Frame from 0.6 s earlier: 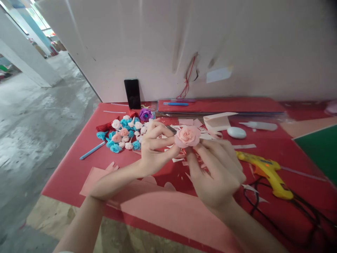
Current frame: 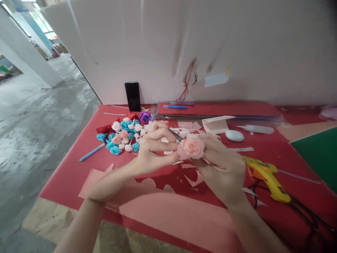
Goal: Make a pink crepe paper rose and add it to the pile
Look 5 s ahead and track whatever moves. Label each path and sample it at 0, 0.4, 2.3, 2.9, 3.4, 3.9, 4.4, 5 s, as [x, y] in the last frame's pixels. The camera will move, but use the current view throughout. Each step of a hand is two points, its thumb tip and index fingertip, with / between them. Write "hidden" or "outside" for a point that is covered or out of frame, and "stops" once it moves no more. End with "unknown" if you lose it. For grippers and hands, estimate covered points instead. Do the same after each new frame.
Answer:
pink crepe paper rose: [192, 148] [194, 179] hidden [221, 166] [220, 163] [214, 158] [211, 156] [183, 175]
left hand: [189, 152]/[185, 158] [185, 178]/[174, 182] [153, 180]/[154, 184] [149, 184]/[151, 183] [149, 183]/[151, 184] [150, 182]/[152, 185] [150, 182]/[152, 183] [144, 174]/[146, 178]
right hand: [186, 147]/[188, 161] [188, 166]/[180, 172] unknown

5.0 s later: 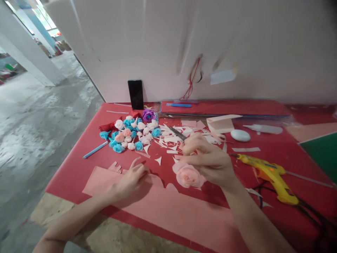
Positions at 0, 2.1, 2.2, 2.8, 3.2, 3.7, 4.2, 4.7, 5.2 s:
pink crepe paper rose: [189, 175] [182, 163] [179, 160] [177, 150] [177, 145] [178, 137] [181, 136] [180, 138] [178, 143]
pink crepe paper petal: [152, 183] [177, 146] [175, 143] [174, 135] [173, 132] [171, 137] [173, 148] [174, 151] [180, 157]
left hand: [146, 173]/[149, 176] [183, 165]/[173, 174] [182, 164]/[171, 172] [176, 155]/[171, 152] [177, 150]/[168, 153] [177, 146]/[173, 138] [164, 144]/[166, 149] [168, 147]/[170, 148] [176, 155]/[167, 148]
right hand: [188, 163]/[175, 166] [170, 165]/[179, 172] [168, 163]/[173, 170] [173, 150]/[175, 152] [175, 147]/[175, 154] [177, 145]/[179, 157] [177, 147]/[184, 161] [174, 149]/[182, 168] [172, 154]/[178, 168]

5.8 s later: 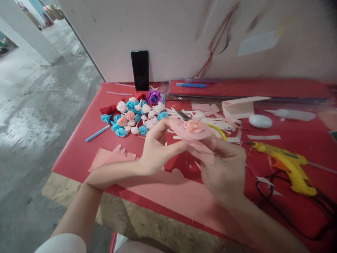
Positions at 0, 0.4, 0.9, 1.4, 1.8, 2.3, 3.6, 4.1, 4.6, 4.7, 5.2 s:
pink crepe paper rose: [193, 128] [192, 127] [184, 122] [184, 131] [176, 133] [175, 133] [181, 140] [176, 143] [178, 148] [180, 147] [177, 146]
pink crepe paper petal: [196, 145] [200, 144] [194, 141] [201, 145] [199, 146] [195, 142] [199, 152] [197, 151] hidden hidden hidden
left hand: [196, 142]/[182, 132] [193, 138]/[186, 129] [185, 133]/[182, 127] [189, 141]/[183, 132] [189, 142]/[177, 134] [194, 143]/[177, 125] [197, 164]/[195, 118] [193, 154]/[185, 119] [197, 166]/[187, 130] [197, 163]/[187, 128] [198, 162]/[194, 133]
right hand: [183, 143]/[185, 135] [191, 138]/[189, 153] [189, 144]/[180, 143] [190, 146]/[186, 152] [192, 147]/[189, 160] [194, 146]/[197, 169] [186, 158]/[185, 171] [197, 151]/[185, 153] [201, 153]/[186, 151] [201, 151]/[187, 152] [196, 151]/[185, 155]

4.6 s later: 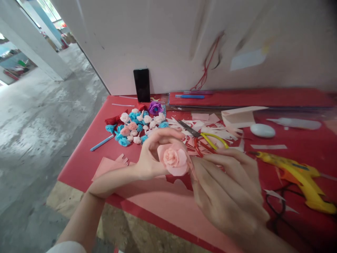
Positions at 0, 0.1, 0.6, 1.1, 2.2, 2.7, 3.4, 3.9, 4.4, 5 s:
pink crepe paper rose: [173, 158] [175, 158] [173, 157] [173, 167] [184, 157] [190, 146] [187, 147] [192, 136] [188, 137] [179, 152]
left hand: [188, 176]/[181, 141] [189, 173]/[182, 140] [192, 172]/[187, 145] [182, 180]/[189, 146] [194, 163]/[187, 142] [192, 158]/[189, 136] [192, 154]/[174, 131] [189, 145]/[191, 131] [186, 146]/[174, 123] [175, 141]/[186, 142]
right hand: [195, 163]/[182, 162] [195, 162]/[183, 162] [192, 161]/[181, 165] [198, 165]/[201, 195] [196, 158]/[181, 163] [185, 151]/[182, 176] [188, 150]/[178, 148] [182, 150]/[177, 169] [180, 148]/[172, 160] [201, 164]/[190, 173]

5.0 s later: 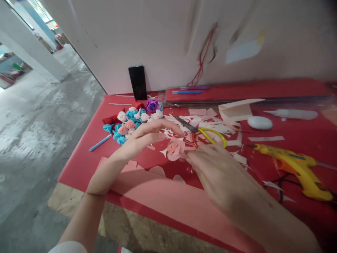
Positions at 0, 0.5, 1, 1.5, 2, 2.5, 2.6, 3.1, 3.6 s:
pink crepe paper rose: [175, 148] [169, 165] [171, 168] [172, 168] [178, 152] [179, 150] [179, 150] [178, 156] [169, 171]
left hand: [169, 137]/[181, 137] [182, 155]/[174, 162] [186, 162]/[173, 167] [188, 164]/[173, 172] [183, 161]/[187, 149] [176, 153]/[182, 157] [173, 153]/[182, 160] [171, 160]/[188, 158] [169, 164]/[179, 169]
right hand: [197, 159]/[187, 169] [195, 173]/[184, 184] [192, 175]/[186, 186] [194, 176]/[181, 181] [195, 163]/[191, 184] [194, 168]/[189, 187] [194, 168]/[188, 186] [199, 171]/[195, 193] [201, 179]/[188, 191]

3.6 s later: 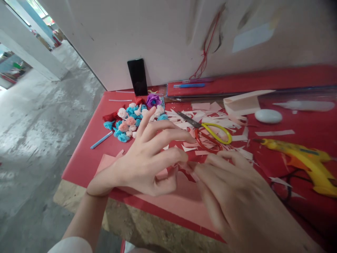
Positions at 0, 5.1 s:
pink crepe paper rose: [171, 169] [202, 160]
left hand: [171, 161]/[181, 167] [187, 155]/[188, 153]
right hand: [205, 177]/[191, 189] [192, 151]/[180, 154]

